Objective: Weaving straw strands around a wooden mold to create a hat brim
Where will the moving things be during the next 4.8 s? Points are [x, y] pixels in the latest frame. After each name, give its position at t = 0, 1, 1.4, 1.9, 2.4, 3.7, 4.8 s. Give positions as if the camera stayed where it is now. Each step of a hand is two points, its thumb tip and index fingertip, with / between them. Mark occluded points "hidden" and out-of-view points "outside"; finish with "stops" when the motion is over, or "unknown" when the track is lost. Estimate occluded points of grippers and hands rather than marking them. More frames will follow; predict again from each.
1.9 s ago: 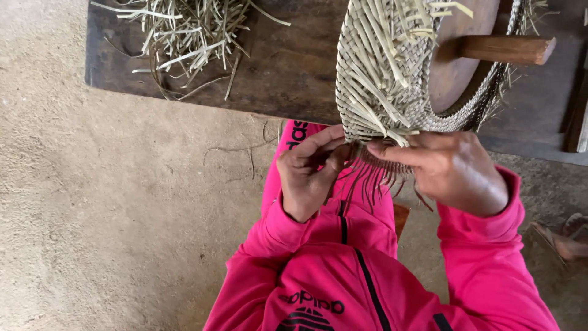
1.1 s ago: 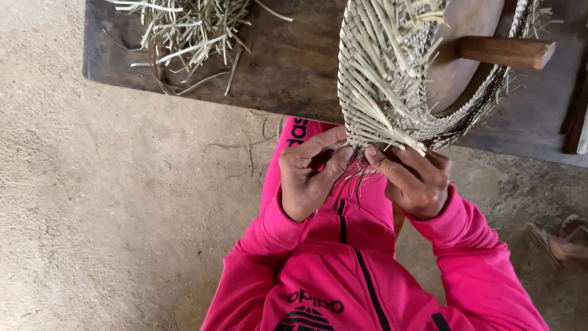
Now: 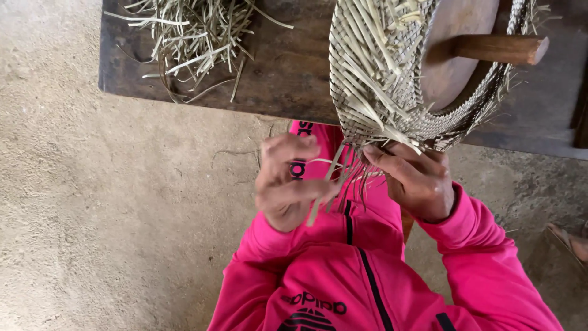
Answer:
left hand: [339, 191]/[334, 192] [338, 140]/[340, 138] [333, 133]/[342, 126] [350, 146]/[336, 104] [373, 168]/[358, 143] [342, 152]/[336, 138] [353, 144]/[346, 143]
right hand: [383, 155]/[368, 152] [380, 152]/[360, 150] [372, 150]/[361, 154] [380, 155]/[362, 143] [378, 154]/[355, 143] [403, 161]/[371, 143] [409, 164]/[381, 153]

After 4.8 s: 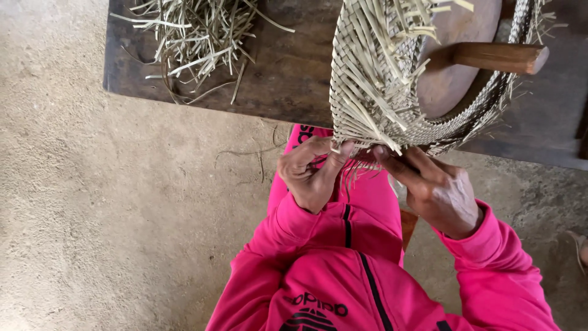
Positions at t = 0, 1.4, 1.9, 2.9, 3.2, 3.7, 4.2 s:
woven straw hat on wooden mold: [408, 74] [406, 74] [398, 76] [397, 79] [395, 79] [389, 83] [395, 85]
left hand: [350, 148]/[343, 147] [348, 150]/[344, 155] [346, 155]/[345, 169] [332, 154]/[338, 166] [337, 159]/[345, 158] [337, 161]/[341, 155] [343, 166]/[342, 162]
right hand: [408, 169]/[379, 158] [397, 163]/[369, 153] [377, 153]/[360, 157] [393, 169]/[358, 156] [371, 170]/[362, 163] [381, 173]/[352, 158] [371, 173]/[353, 167]

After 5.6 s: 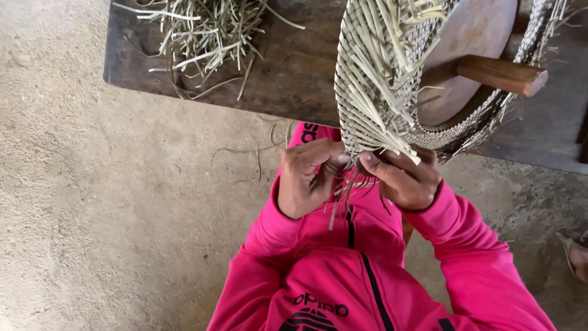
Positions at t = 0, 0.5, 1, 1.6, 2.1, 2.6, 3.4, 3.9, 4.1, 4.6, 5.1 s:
left hand: [344, 152]/[345, 165] [334, 157]/[339, 154] [326, 172]/[343, 176] [330, 171]/[347, 168] [339, 147]/[339, 147] [337, 146]/[337, 146] [336, 140]/[336, 150] [342, 148]/[336, 139] [341, 141]/[336, 136] [351, 155]/[313, 110] [348, 148]/[292, 117]
right hand: [380, 160]/[359, 160] [368, 157]/[354, 153] [377, 164]/[363, 160] [378, 159]/[361, 157] [376, 152]/[354, 150] [380, 154]/[357, 152] [369, 153]/[351, 150] [373, 152]/[357, 149] [377, 151]/[348, 135] [376, 162]/[347, 139] [401, 177]/[373, 154]

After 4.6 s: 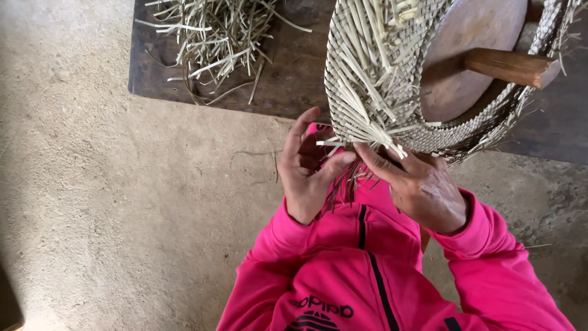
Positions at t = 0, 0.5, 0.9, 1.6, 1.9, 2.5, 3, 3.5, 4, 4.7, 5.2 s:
left hand: [354, 157]/[316, 115] [351, 151]/[296, 122] [349, 146]/[319, 129] [352, 155]/[337, 134] [354, 157]/[340, 136] [361, 152]/[351, 142] [355, 150]/[352, 139] [354, 158]/[354, 152] [352, 164]/[355, 152] [333, 192]/[337, 187] [344, 153]/[343, 153]
right hand: [381, 164]/[349, 141] [410, 178]/[379, 155] [427, 187]/[423, 191] [402, 167]/[377, 164] [399, 166]/[373, 158] [393, 158]/[370, 156] [393, 162]/[359, 154] [378, 160]/[362, 161] [371, 166]/[372, 161] [373, 162]/[371, 160] [373, 161]/[369, 159]

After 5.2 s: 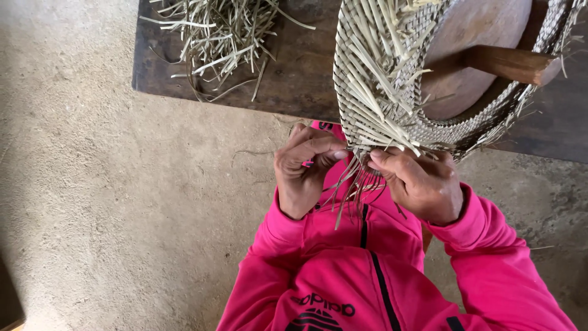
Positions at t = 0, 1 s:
left hand: [347, 149]/[347, 149] [352, 152]/[332, 143]
right hand: [376, 158]/[372, 155] [408, 169]/[364, 149]

